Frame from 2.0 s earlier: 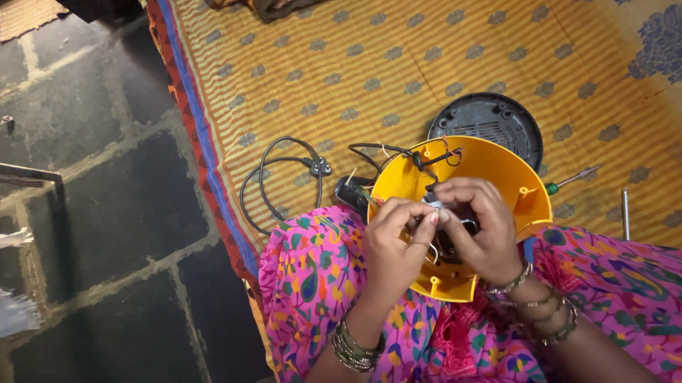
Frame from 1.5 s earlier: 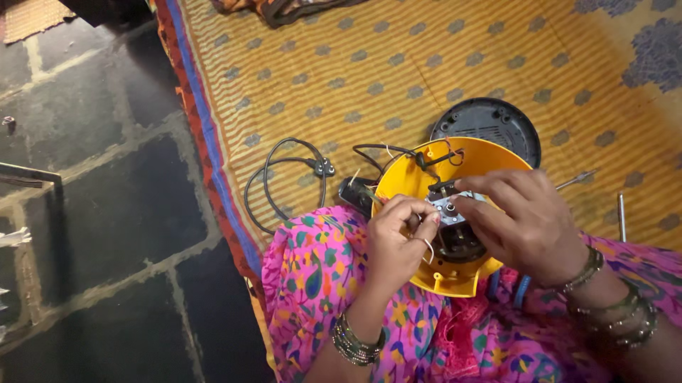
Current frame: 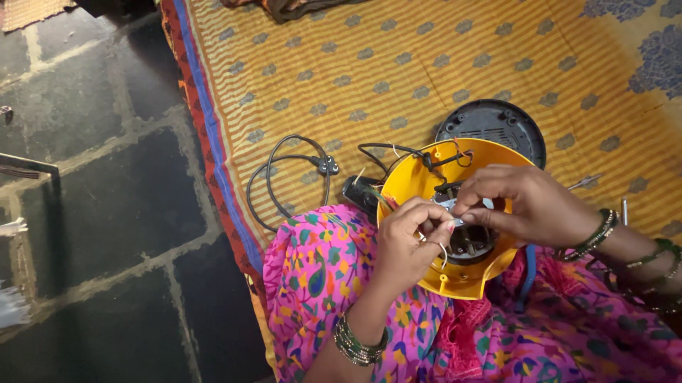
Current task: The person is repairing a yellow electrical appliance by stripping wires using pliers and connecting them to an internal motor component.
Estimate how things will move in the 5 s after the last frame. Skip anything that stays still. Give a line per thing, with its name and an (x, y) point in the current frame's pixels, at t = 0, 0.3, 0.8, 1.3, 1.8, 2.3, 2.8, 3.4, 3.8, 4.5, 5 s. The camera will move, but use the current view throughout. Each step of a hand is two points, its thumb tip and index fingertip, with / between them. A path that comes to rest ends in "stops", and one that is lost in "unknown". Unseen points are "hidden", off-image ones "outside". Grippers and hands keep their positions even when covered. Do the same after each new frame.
left hand: (451, 224)/(446, 220) (453, 224)/(448, 220) (453, 226)/(449, 220) (455, 225)/(450, 221) (450, 221)/(443, 217) (449, 221)/(445, 217) (454, 223)/(449, 217) (454, 221)/(448, 216) (451, 222)/(448, 217) (442, 212)/(442, 201) (443, 215)/(437, 212)

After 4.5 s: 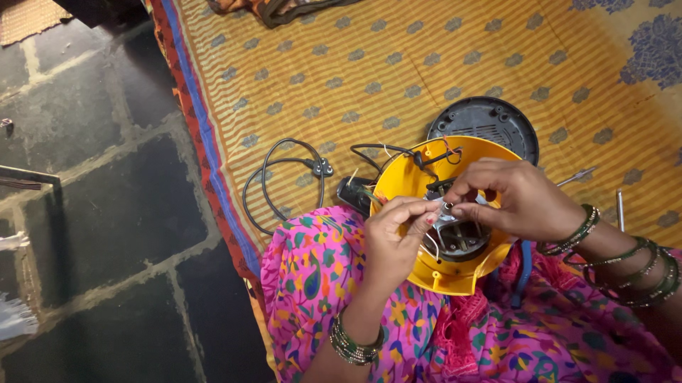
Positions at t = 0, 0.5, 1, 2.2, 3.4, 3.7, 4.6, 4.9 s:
yellow appliance housing with motor: (456, 213) (456, 213) (456, 213) (456, 213) (456, 213) (456, 213) (462, 197) (464, 151)
white motor wires: (435, 227) (434, 229) (437, 231) (433, 223) (429, 221) (400, 210) (423, 192) (427, 131)
left hand: (436, 213)/(436, 202) (437, 217)/(432, 213) (443, 222)/(439, 217) (440, 221)/(437, 218) (436, 216)/(433, 216) (397, 210)/(392, 208) (410, 199)/(408, 201) (418, 141)/(416, 142)
right hand: (458, 216)/(454, 199) (461, 218)/(442, 207) (461, 225)/(457, 205) (480, 199)/(472, 188) (484, 184)/(481, 181) (529, 166)/(540, 145) (550, 208)/(515, 172) (542, 167)/(521, 154)

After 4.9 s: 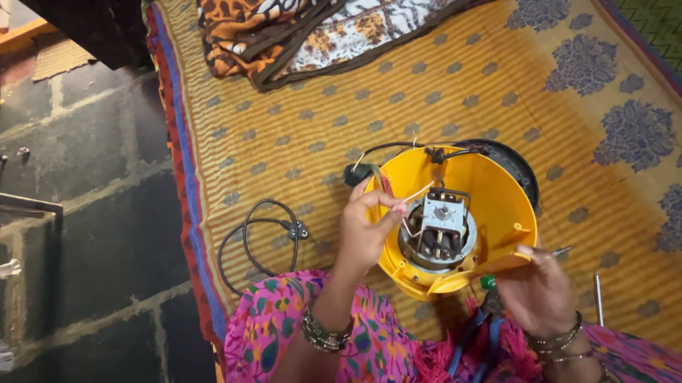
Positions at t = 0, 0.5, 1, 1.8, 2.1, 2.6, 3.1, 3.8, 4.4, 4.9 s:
yellow appliance housing with motor: (450, 221) (446, 214) (436, 210) (433, 208) (437, 211) (449, 233) (471, 223) (464, 217) (475, 219) (486, 202)
left hand: (404, 208)/(403, 208) (399, 200)/(395, 191) (392, 194)/(386, 176) (386, 198)/(369, 162) (381, 222)/(355, 174) (375, 245)/(378, 182) (424, 186)/(415, 154) (427, 193)/(408, 162) (429, 225)/(396, 187) (460, 263)/(422, 191)
right hand: (527, 243)/(506, 228) (536, 230)/(507, 210) (519, 235)/(502, 208) (513, 235)/(495, 214) (516, 238)/(495, 220) (510, 290)/(515, 234) (552, 255)/(526, 233) (548, 241)/(546, 210) (517, 269)/(553, 221) (518, 239)/(578, 208)

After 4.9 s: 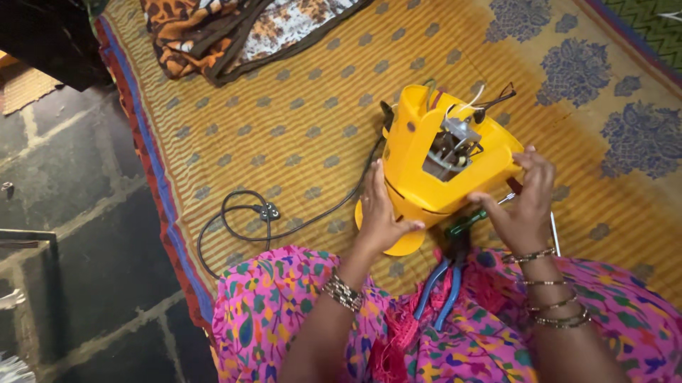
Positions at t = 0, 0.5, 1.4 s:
yellow appliance housing with motor: (442, 165) (443, 163) (449, 150)
left hand: (424, 227)/(376, 164) (424, 230)/(389, 169) (444, 317)/(415, 278)
right hand: (467, 195)/(515, 155) (487, 183)/(540, 140) (540, 180)/(583, 163)

